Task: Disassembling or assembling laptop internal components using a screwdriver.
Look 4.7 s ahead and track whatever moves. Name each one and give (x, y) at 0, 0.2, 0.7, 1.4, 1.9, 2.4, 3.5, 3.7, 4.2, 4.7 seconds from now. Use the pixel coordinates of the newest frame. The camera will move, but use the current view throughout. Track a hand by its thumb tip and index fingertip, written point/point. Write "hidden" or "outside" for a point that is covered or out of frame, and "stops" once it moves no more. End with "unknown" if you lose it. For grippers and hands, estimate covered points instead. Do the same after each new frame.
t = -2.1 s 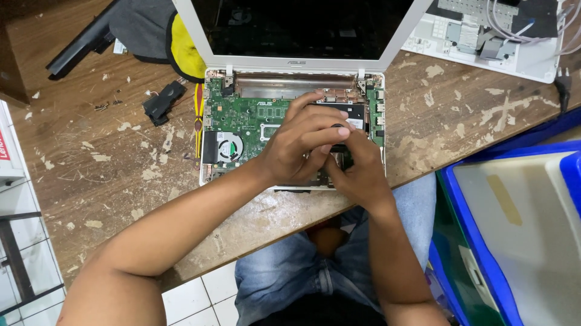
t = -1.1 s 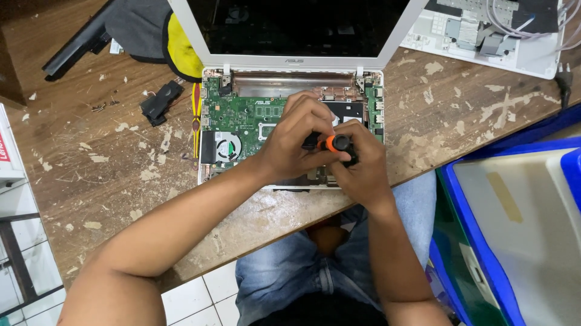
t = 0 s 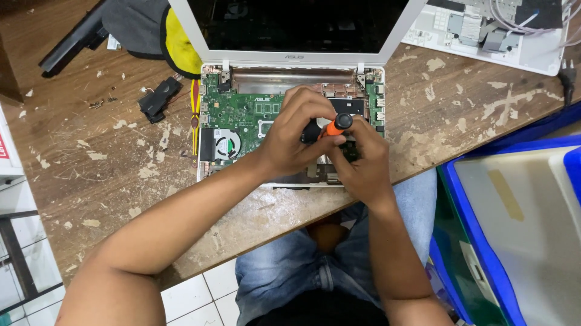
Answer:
left hand: (345, 139)/(338, 115) (333, 137)/(344, 109) (338, 142)/(345, 113) (342, 140)/(345, 120) (338, 138)/(347, 119) (338, 138)/(351, 115) (336, 140)/(348, 117) (348, 143)/(342, 123) (347, 143)/(346, 124) (341, 141)/(341, 122)
right hand: (325, 138)/(328, 133) (326, 137)/(319, 132) (324, 141)/(325, 136) (326, 140)/(323, 136) (326, 138)/(321, 134) (328, 139)/(321, 138) (325, 141)/(320, 139) (325, 138)/(325, 136) (321, 141)/(321, 137) (327, 142)/(322, 144)

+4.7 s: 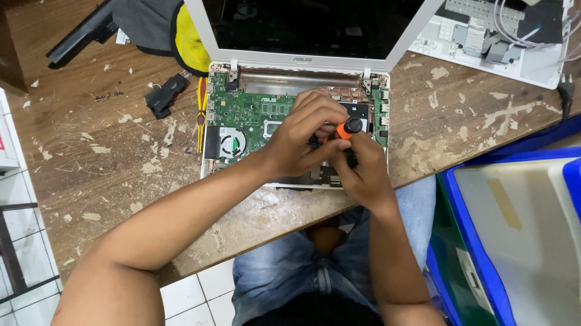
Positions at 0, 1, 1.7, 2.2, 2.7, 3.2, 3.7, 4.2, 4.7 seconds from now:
right hand: (334, 144)/(329, 146) (335, 141)/(341, 141) (333, 143)/(340, 142) (329, 141)/(333, 139) (331, 141)/(326, 139) (332, 141)/(330, 139) (333, 142)/(332, 138) (330, 140)/(333, 134) (332, 142)/(324, 137)

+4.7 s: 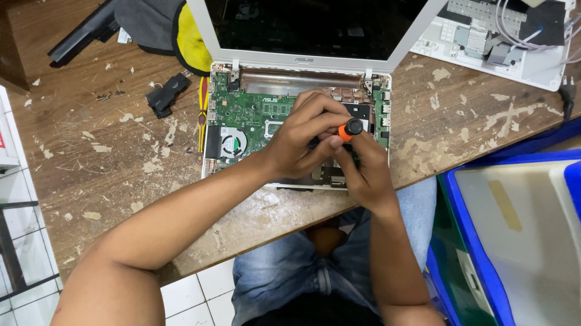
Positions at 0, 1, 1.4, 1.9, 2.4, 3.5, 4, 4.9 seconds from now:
left hand: (346, 140)/(356, 125) (355, 146)/(348, 127) (343, 140)/(354, 122) (355, 147)/(350, 124) (355, 148)/(348, 128) (355, 148)/(349, 130) (353, 145)/(350, 125) (349, 149)/(351, 126)
right hand: (334, 142)/(326, 137) (336, 140)/(336, 139) (334, 139)/(327, 134) (334, 141)/(335, 138) (336, 141)/(339, 142) (332, 145)/(336, 141) (332, 144)/(331, 141) (333, 143)/(331, 138)

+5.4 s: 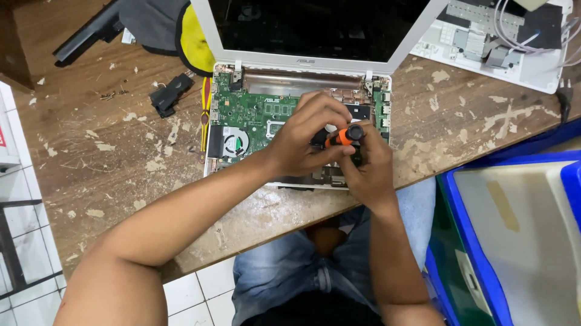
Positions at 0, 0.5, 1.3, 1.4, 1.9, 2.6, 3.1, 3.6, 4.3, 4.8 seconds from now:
orange and black screwdriver: (345, 137) (345, 135) (340, 134) (341, 130) (345, 134) (343, 127) (346, 136) (359, 122) (352, 124) (346, 132)
left hand: (355, 148)/(351, 128) (358, 150)/(351, 129) (352, 149)/(352, 126) (347, 150)/(356, 125) (354, 153)/(354, 128) (345, 144)/(354, 123) (358, 150)/(349, 128) (352, 130)/(356, 115) (348, 130)/(356, 116) (353, 143)/(353, 123)
right hand: (337, 144)/(343, 141) (336, 142)/(341, 140) (335, 144)/(337, 143) (336, 143)/(330, 142) (335, 145)/(333, 143) (335, 145)/(329, 141) (331, 142)/(333, 144) (344, 135)/(337, 127) (340, 140)/(333, 131) (332, 143)/(326, 141)

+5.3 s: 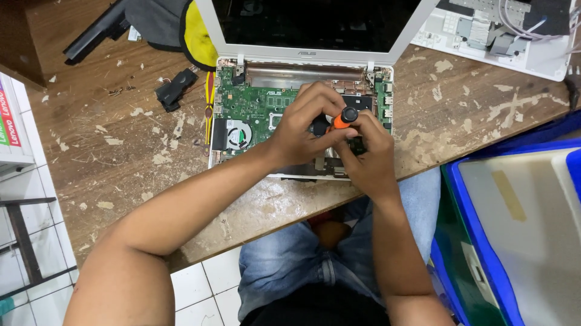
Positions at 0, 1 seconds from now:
left hand: (357, 133)/(345, 119) (347, 127)/(352, 113)
right hand: (333, 132)/(337, 131) (336, 129)/(324, 127)

